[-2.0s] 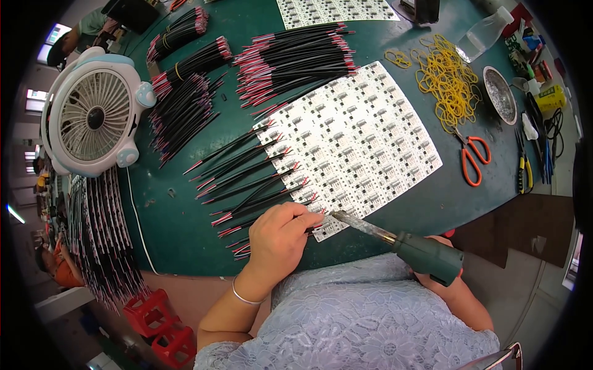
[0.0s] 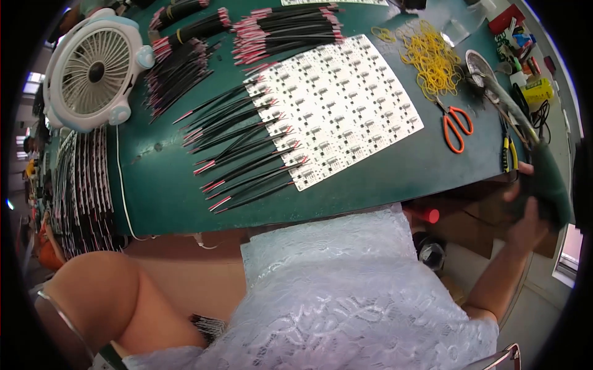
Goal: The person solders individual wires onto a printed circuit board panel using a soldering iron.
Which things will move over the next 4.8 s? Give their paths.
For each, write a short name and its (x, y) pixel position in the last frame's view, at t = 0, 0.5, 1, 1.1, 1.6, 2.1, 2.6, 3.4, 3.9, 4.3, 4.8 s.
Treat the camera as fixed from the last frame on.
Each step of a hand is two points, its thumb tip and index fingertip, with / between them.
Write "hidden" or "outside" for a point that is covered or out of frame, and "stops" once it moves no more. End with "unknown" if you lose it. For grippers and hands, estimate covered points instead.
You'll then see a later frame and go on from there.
green soldering gun: (542, 166) (444, 187) (411, 208) (408, 210) (402, 211) (402, 212) (401, 213) (404, 217) (412, 214) (446, 114) (437, 108)
black wire with red and white tips: hidden (265, 191) (260, 192) (261, 191) (262, 190) (261, 189) (263, 189) (265, 189) (263, 188) (251, 199) (251, 199)
right hand: (533, 198)/(531, 167) (440, 222)/(428, 189) (409, 229)/(407, 213) (404, 231)/(403, 216) (400, 232)/(408, 206) (401, 233)/(399, 216) (401, 235)/(399, 220) (404, 238)/(410, 208) (409, 237)/(410, 213) (450, 139)/(434, 123) (442, 125)/(426, 113)

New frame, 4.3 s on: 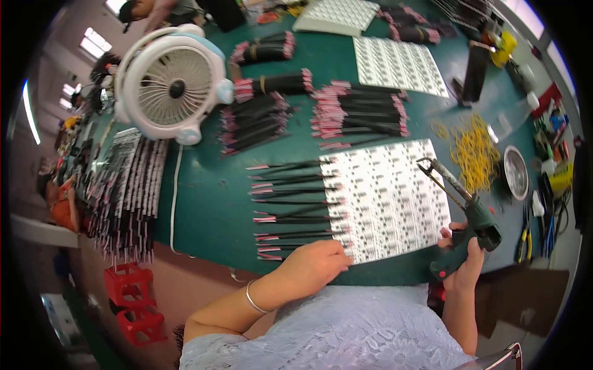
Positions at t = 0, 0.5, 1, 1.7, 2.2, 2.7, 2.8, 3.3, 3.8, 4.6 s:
green soldering gun: (474, 215) (468, 205) (469, 207) (470, 206) (468, 206) (519, 199) (528, 197) (480, 186) (412, 206) (406, 204)
bunch of black wires with blue and red tips: hidden (251, 111) (202, 108) (254, 133) (211, 146) (224, 149) (222, 148) (308, 168) (309, 173) (310, 172)
left hand: (339, 268)/(346, 264) (258, 127)/(265, 107) (205, 98)/(210, 94) (258, 121)/(251, 122) (217, 128)/(214, 119) (222, 132)/(226, 124) (224, 136)/(228, 129) (312, 163)/(329, 149) (319, 173)/(333, 163) (320, 170)/(334, 162)
right hand: (472, 237)/(463, 220) (469, 222)/(459, 208) (469, 222)/(459, 208) (471, 223)/(460, 210) (467, 220)/(457, 207) (520, 224)/(507, 203) (528, 226)/(516, 199) (488, 213)/(464, 191) (406, 239)/(406, 221) (404, 236)/(405, 213)

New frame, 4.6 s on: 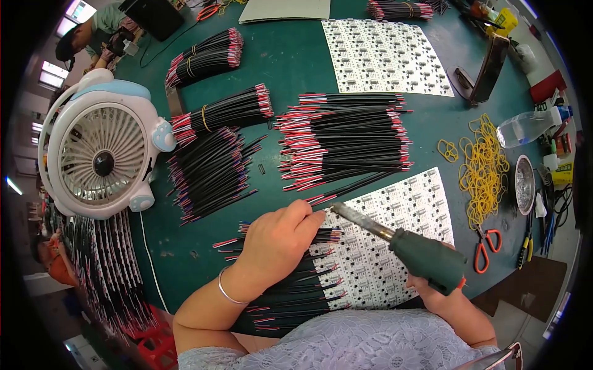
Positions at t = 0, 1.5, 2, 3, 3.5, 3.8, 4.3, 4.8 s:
green soldering gun: (408, 248) (435, 256) (408, 264) (405, 271) (440, 264) (430, 271) (415, 279) (408, 281)
bunch of black wires with blue and red tips: (291, 234) (288, 247) (289, 251) (292, 248) (289, 255) (287, 262) (289, 268) (291, 268)
left hand: (303, 227)/(319, 217) (304, 241)/(311, 232) (311, 246)/(321, 234) (308, 244)/(322, 235) (315, 248)/(325, 239) (313, 264)/(320, 244) (309, 265)/(326, 249) (312, 262)/(328, 249)
right hand: (404, 285)/(407, 261) (434, 289)/(429, 251) (407, 299)/(406, 280) (405, 300)/(408, 280) (435, 290)/(433, 266) (428, 298)/(424, 282) (416, 305)/(417, 285) (408, 312)/(409, 292)

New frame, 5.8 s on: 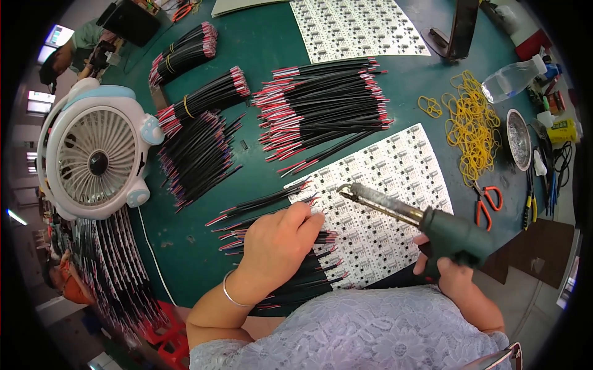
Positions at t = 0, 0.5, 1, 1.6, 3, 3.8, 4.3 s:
green soldering gun: (435, 227) (437, 228) (412, 249) (427, 247) (407, 253) (495, 224) (513, 220)
bunch of black wires with blue and red tips: (283, 240) (286, 250) (289, 252) (290, 253) (291, 256) (294, 256) (295, 263)
left hand: (306, 229)/(318, 217) (307, 244)/(315, 232) (313, 242)/(323, 228) (314, 241)/(323, 227) (315, 241)/(324, 229) (302, 249)/(319, 237) (314, 259)/(322, 241)
right hand: (432, 259)/(425, 229) (445, 259)/(434, 223) (414, 282)/(415, 261) (419, 279)/(418, 256) (413, 280)/(420, 254) (486, 253)/(495, 225) (504, 242)/(507, 223)

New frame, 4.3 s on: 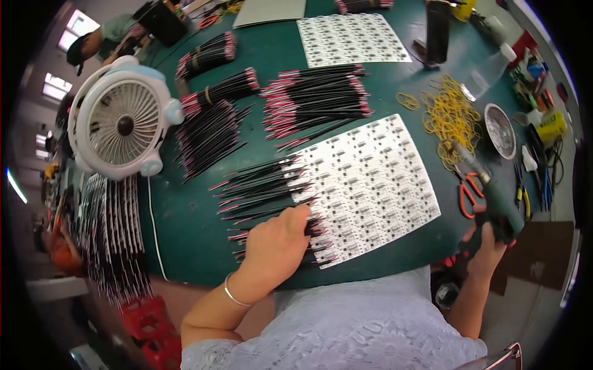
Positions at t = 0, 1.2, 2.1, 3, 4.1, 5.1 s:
green soldering gun: (494, 199) (396, 248) (392, 248) (413, 251) (387, 259) (397, 261)
left hand: (298, 234)/(305, 213) (304, 234)/(314, 218) (305, 229)/(312, 219) (298, 239)/(305, 226) (304, 242)/(315, 232) (305, 246)/(317, 232)
right hand: (487, 220)/(489, 204) (396, 277)/(393, 259) (400, 269)/(400, 244) (406, 278)/(405, 258) (397, 285)/(394, 268) (403, 281)/(399, 267)

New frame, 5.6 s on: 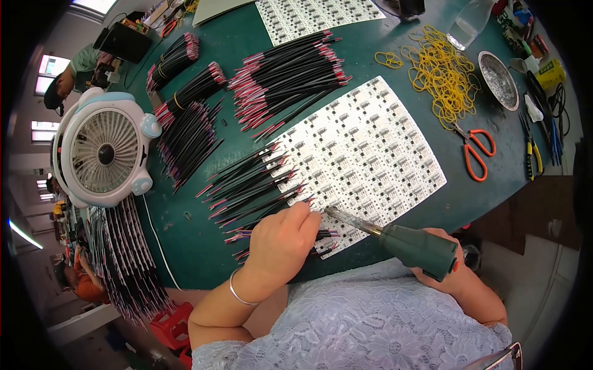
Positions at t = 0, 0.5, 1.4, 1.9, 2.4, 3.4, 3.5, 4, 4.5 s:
green soldering gun: (397, 240) (427, 228) (404, 244) (402, 247) (412, 247) (447, 236) (445, 237) (427, 252) (415, 253)
bunch of black wires with blue and red tips: (284, 237) (282, 236) (288, 250) (288, 250) (289, 252) (297, 256) (296, 254) (298, 261) (298, 262)
left hand: (305, 233)/(315, 219) (304, 230)/(319, 218) (311, 247)/(324, 227) (311, 244)/(325, 227) (311, 247)/(326, 231) (310, 250)/(322, 236) (316, 249)/(321, 238) (319, 253)/(330, 245) (318, 254)/(331, 241)
right hand: (408, 269)/(410, 235) (418, 260)/(417, 239) (413, 274)/(415, 245) (413, 275)/(414, 247) (420, 279)/(420, 252) (447, 270)/(443, 228) (445, 271)/(441, 230) (427, 282)/(427, 266) (420, 281)/(419, 262)

